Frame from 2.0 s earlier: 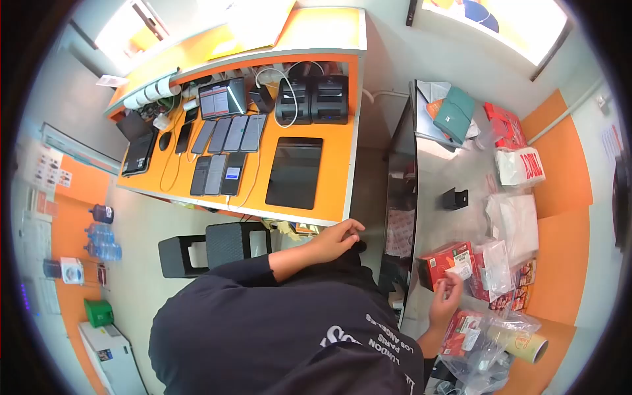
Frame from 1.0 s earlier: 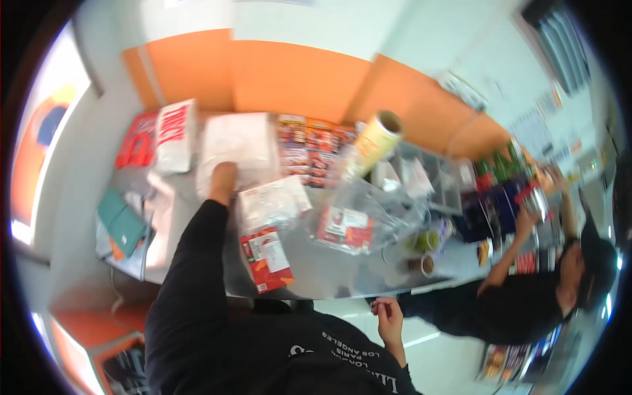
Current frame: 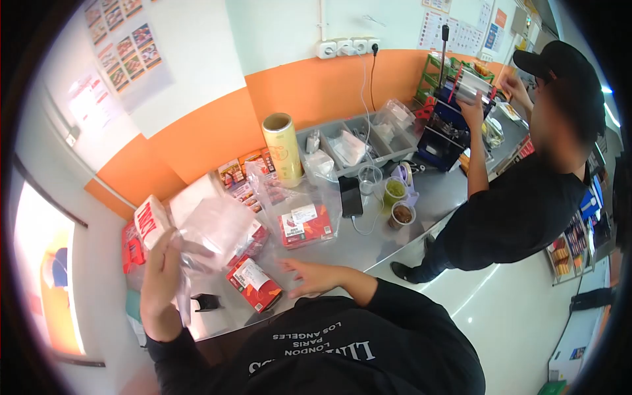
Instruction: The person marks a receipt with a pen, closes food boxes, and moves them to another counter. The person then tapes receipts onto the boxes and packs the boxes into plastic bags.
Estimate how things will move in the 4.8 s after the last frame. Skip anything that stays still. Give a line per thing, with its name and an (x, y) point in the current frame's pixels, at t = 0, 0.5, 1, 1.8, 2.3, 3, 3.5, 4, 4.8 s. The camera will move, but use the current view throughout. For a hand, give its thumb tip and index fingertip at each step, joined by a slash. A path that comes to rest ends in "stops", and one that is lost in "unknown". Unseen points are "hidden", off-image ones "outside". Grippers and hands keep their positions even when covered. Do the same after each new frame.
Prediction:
clear plastic bag: (210, 235) (249, 280) (271, 296) (283, 279) (301, 287) (302, 291) (292, 265) (274, 309) (253, 303)
left hand: (176, 239)/(187, 237) (189, 298)/(199, 302) (212, 314)/(216, 321) (311, 301)/(301, 296) (306, 290)/(304, 291) (280, 297)/(278, 289) (271, 289)/(265, 281) (246, 319)/(238, 313) (212, 314)/(211, 324)
right hand: (289, 290)/(276, 263) (289, 260)/(286, 267) (308, 257)/(306, 262) (302, 292)/(306, 294) (322, 288)/(329, 292) (319, 292)/(323, 284) (322, 248)/(319, 245) (265, 295)/(263, 286) (277, 264)/(274, 259)

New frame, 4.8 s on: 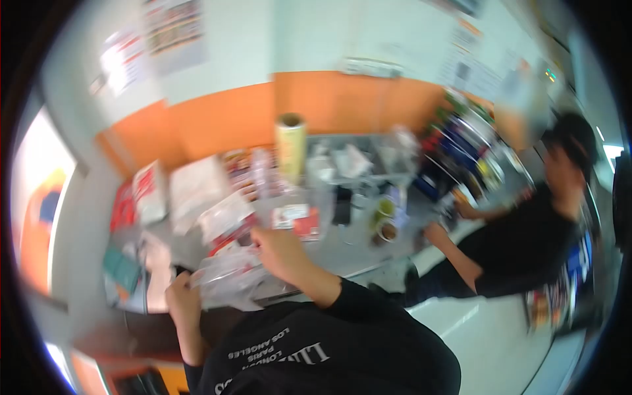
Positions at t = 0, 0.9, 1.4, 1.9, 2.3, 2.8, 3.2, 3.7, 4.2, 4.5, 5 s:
clear plastic bag: (229, 275) (306, 265) (306, 262) (299, 258) (297, 264) (294, 248) (288, 260) (264, 275) (240, 315) (237, 317) (232, 321)
white paper receipt: (249, 252) (249, 252) (249, 252) (249, 252) (249, 252) (249, 252) (249, 252) (249, 252) (249, 252) (248, 245) (221, 259)
left hand: (187, 277)/(184, 286) (259, 253)/(261, 237) (270, 263)/(276, 247) (249, 254)/(252, 239) (267, 257)/(272, 245) (250, 254)/(257, 240) (250, 264)/(246, 247) (224, 285)/(217, 269) (205, 317)/(203, 306) (203, 319)/(201, 310) (201, 328)/(199, 320)
right hand: (261, 242)/(259, 236) (342, 263)/(339, 247) (338, 262)/(349, 250) (349, 249)/(351, 243) (332, 259)/(330, 245) (334, 252)/(328, 239) (320, 246)/(314, 239) (292, 261)/(287, 256) (261, 267)/(264, 262) (248, 245)/(253, 245) (231, 264)/(236, 253)

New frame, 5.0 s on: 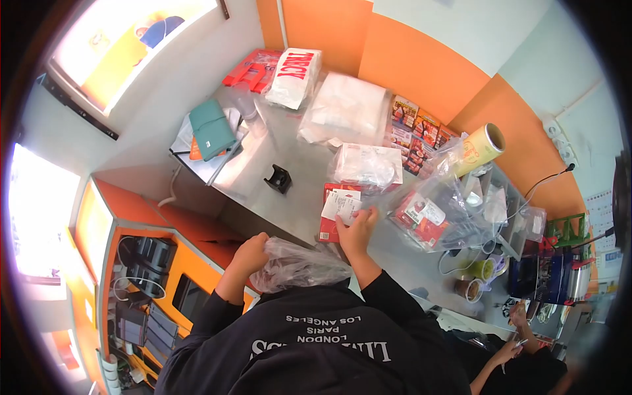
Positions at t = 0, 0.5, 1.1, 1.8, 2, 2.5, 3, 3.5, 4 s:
clear plastic bag: (299, 267) (298, 268) (323, 239) (372, 245) (353, 250) (331, 230) (335, 228) (356, 232) (367, 238)
red food box: (339, 213) (335, 210) (393, 228) (326, 241) (338, 236) (352, 233) (353, 229) (355, 229) (376, 240)
white paper receipt: (341, 207) (336, 203) (398, 232) (342, 249) (348, 240) (356, 234) (355, 228) (354, 225) (377, 232)
left hand: (262, 252)/(265, 241) (264, 251)/(266, 242) (288, 217)/(288, 209) (331, 224)/(328, 225) (334, 221)/(337, 230) (308, 217)/(310, 206) (315, 218)/(313, 217) (337, 234)/(332, 226) (334, 219)/(330, 217)
right hand: (341, 216)/(357, 210) (322, 220)/(348, 201) (389, 252)/(404, 233) (339, 271)/(348, 246) (345, 263)/(352, 240) (355, 259)/(359, 236) (356, 252)/(362, 231) (362, 246)/(371, 231) (407, 247)/(405, 248)

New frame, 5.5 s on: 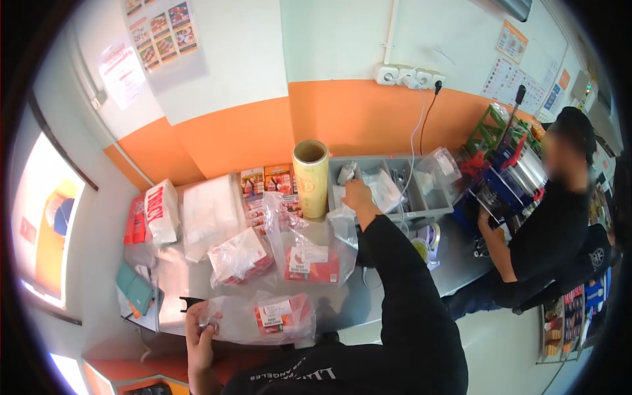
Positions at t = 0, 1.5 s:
right hand: (344, 191)/(347, 185) (248, 330)/(248, 324)

